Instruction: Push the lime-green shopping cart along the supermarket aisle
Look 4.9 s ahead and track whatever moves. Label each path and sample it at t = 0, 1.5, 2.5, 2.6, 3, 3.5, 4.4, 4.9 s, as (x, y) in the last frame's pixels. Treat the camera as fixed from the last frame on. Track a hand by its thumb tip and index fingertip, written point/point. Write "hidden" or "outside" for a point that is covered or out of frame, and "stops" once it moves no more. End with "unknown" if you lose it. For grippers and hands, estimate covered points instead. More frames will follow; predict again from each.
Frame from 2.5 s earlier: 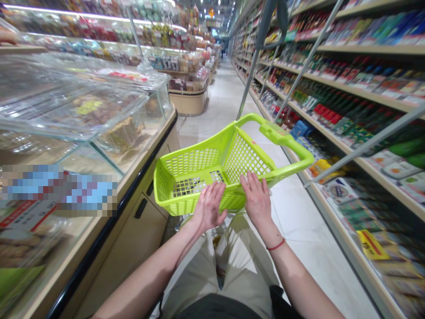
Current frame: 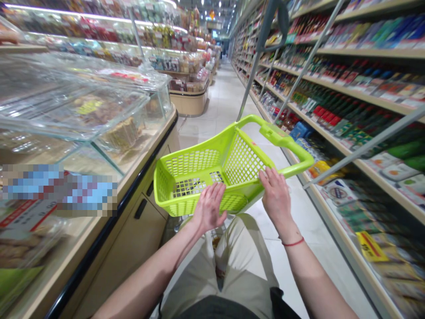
left hand: (225, 211)/(225, 186) (225, 211)/(225, 186) (226, 212)/(226, 186) (226, 212)/(226, 186) (241, 209)/(242, 182) stops
right hand: (267, 187)/(257, 173) (247, 195)/(233, 182) (275, 186)/(262, 174) (277, 185)/(265, 173) (265, 187)/(255, 176) (284, 183)/(272, 168) (289, 180)/(277, 165) (277, 187)/(263, 172)

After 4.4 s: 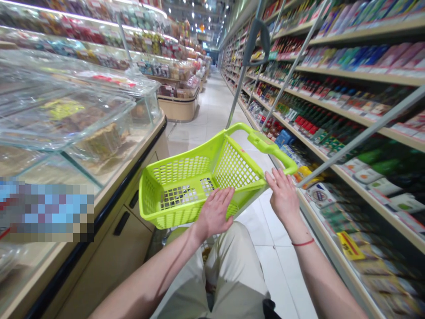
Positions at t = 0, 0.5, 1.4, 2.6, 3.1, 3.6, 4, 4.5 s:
right hand: (276, 188)/(265, 173) (266, 195)/(252, 180) (279, 188)/(266, 174) (291, 185)/(281, 168) (282, 188)/(268, 173) (291, 179)/(282, 165) (276, 189)/(265, 172) (256, 198)/(242, 184)

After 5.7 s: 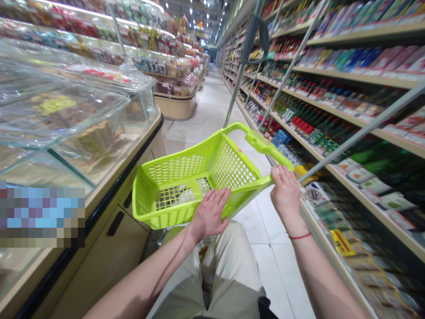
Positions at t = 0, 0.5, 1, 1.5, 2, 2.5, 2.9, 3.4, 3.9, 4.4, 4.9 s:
right hand: (278, 183)/(270, 169) (248, 196)/(238, 182) (257, 192)/(245, 181) (286, 179)/(277, 166) (264, 188)/(255, 174) (244, 197)/(232, 185) (267, 189)/(253, 179) (289, 178)/(282, 164) (259, 191)/(250, 177) (248, 195)/(234, 186) (283, 183)/(268, 172)

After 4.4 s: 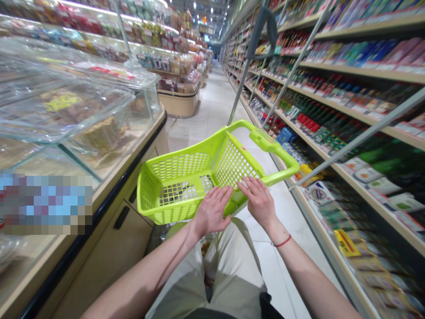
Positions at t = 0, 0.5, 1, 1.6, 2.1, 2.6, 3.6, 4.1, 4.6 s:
left hand: (230, 216)/(234, 189) (229, 216)/(233, 189) (230, 216)/(234, 189) (230, 216)/(234, 189) (229, 217)/(233, 189) (230, 217)/(233, 189) (202, 207)/(207, 190) stops
right hand: (251, 192)/(238, 183) (287, 182)/(272, 170) (290, 179)/(283, 164) (255, 193)/(244, 178) (282, 184)/(269, 171) (297, 173)/(290, 162) (242, 194)/(234, 182) (252, 193)/(239, 182) (285, 180)/(275, 167)

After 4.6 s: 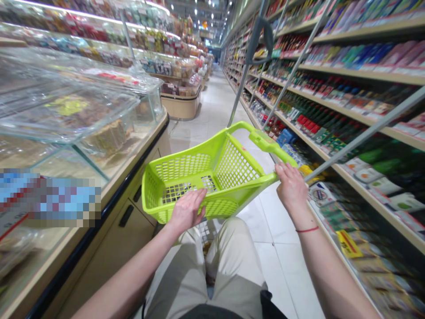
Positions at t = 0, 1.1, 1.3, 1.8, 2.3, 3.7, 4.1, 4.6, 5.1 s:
right hand: (284, 179)/(274, 166) (273, 184)/(262, 171) (275, 182)/(266, 168) (251, 191)/(240, 177) (275, 182)/(263, 171) (258, 187)/(249, 175) (234, 196)/(225, 182) (254, 190)/(244, 177) (239, 194)/(231, 180)

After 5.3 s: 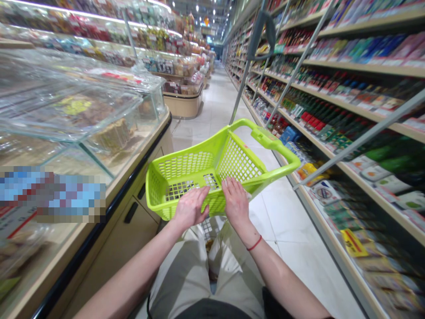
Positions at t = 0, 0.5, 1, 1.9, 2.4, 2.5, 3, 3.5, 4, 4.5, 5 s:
right hand: (230, 194)/(222, 181) (248, 191)/(237, 178) (237, 193)/(229, 179) (260, 184)/(253, 172) (238, 192)/(231, 179) (235, 194)/(227, 180) (257, 185)/(249, 174) (247, 189)/(240, 175) (240, 192)/(230, 180) (258, 185)/(252, 172) (224, 198)/(216, 185)

